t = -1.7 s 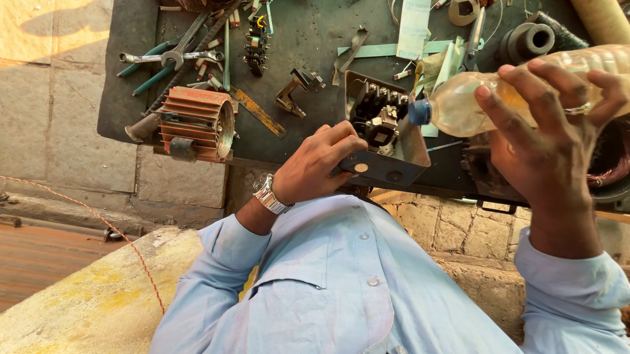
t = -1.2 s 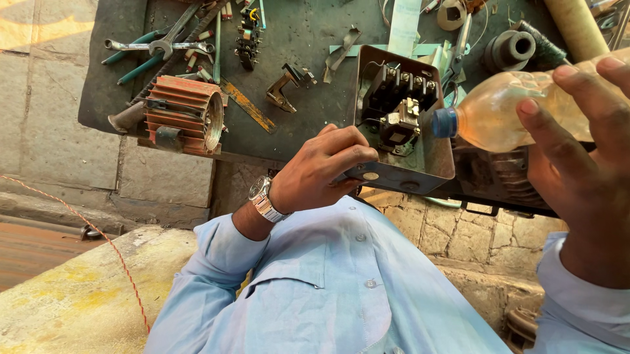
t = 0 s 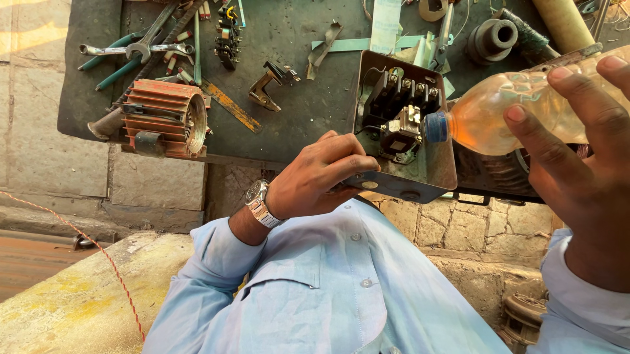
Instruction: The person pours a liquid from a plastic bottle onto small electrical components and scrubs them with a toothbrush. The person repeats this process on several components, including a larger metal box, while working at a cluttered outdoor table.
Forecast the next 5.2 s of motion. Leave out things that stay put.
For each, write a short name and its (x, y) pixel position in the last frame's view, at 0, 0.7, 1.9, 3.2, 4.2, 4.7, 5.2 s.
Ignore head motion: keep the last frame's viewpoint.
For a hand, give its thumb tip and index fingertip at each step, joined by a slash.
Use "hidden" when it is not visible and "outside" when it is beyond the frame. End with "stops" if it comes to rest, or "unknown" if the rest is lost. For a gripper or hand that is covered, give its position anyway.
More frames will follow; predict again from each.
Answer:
clear plastic bottle with blue cap: (544, 106) (544, 117) (544, 137) (563, 135) (540, 122) (564, 99) (564, 77)
open metal box with electrical contactor: (404, 124) (407, 119) (411, 119) (416, 122) (417, 128) (422, 133) (424, 138)
left hand: (358, 194)/(376, 166) (359, 195)/(377, 169) (367, 197)/(378, 179) (367, 199)/(379, 184) (371, 204)/(389, 195) (375, 208)/(392, 198) (376, 213)/(393, 203)
right hand: (536, 126)/(506, 110) (540, 139)/(507, 125) (519, 160)/(498, 144) (560, 155)/(525, 140) (510, 151)/(491, 135) (535, 120)/(526, 104) (555, 93)/(528, 74)

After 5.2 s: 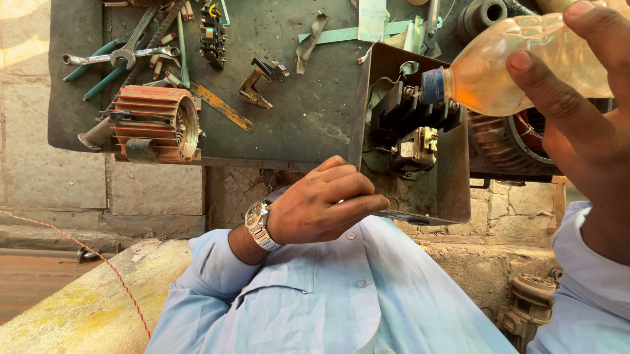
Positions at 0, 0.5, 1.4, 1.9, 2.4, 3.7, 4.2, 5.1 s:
clear plastic bottle with blue cap: (553, 61) (557, 59) (577, 68) (580, 84) (597, 80) (614, 73) (621, 88) outside
open metal box with electrical contactor: (413, 133) (414, 135) (420, 134) (422, 134) (423, 135) (416, 136) (412, 134) (396, 133)
left hand: (370, 212)/(385, 202) (371, 215)/(387, 205) (371, 213)/(388, 202) (370, 212)/(387, 202) (372, 209)/(385, 202) (368, 213)/(375, 199) (360, 208)/(364, 197) (341, 214)/(335, 198)
right hand: (546, 78)/(515, 61) (545, 81)/(510, 60) (581, 87)/(539, 73) (547, 110)/(536, 83) (558, 111)/(550, 79) (570, 107)/(548, 78) (570, 118)/(545, 90) (602, 121)/(554, 96)

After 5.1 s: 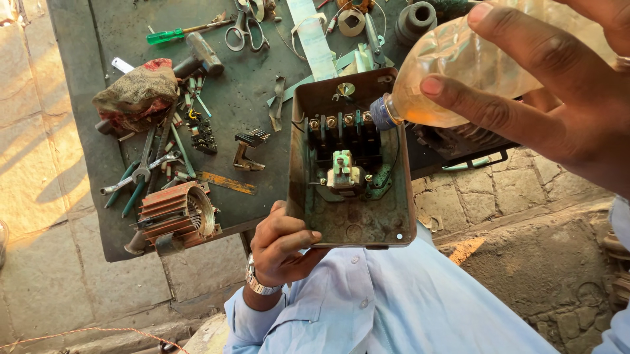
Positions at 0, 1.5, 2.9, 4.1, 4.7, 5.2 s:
clear plastic bottle with blue cap: (522, 49) (427, 45) (433, 66) (447, 59) (429, 63) (445, 66)
open metal box with electrical contactor: (351, 159) (357, 147) (335, 153) (364, 147) (367, 153) (363, 153)
left hand: (335, 246)/(316, 236) (348, 212)/(357, 202) (312, 169)/(297, 166) (326, 171)/(320, 178) (328, 177)/(323, 182) (327, 175)/(317, 190)
right hand: (510, 84)/(437, 91) (392, 85)/(351, 86) (418, 99)/(410, 46) (443, 80)/(391, 77) (443, 88)/(369, 92) (458, 86)/(389, 89)

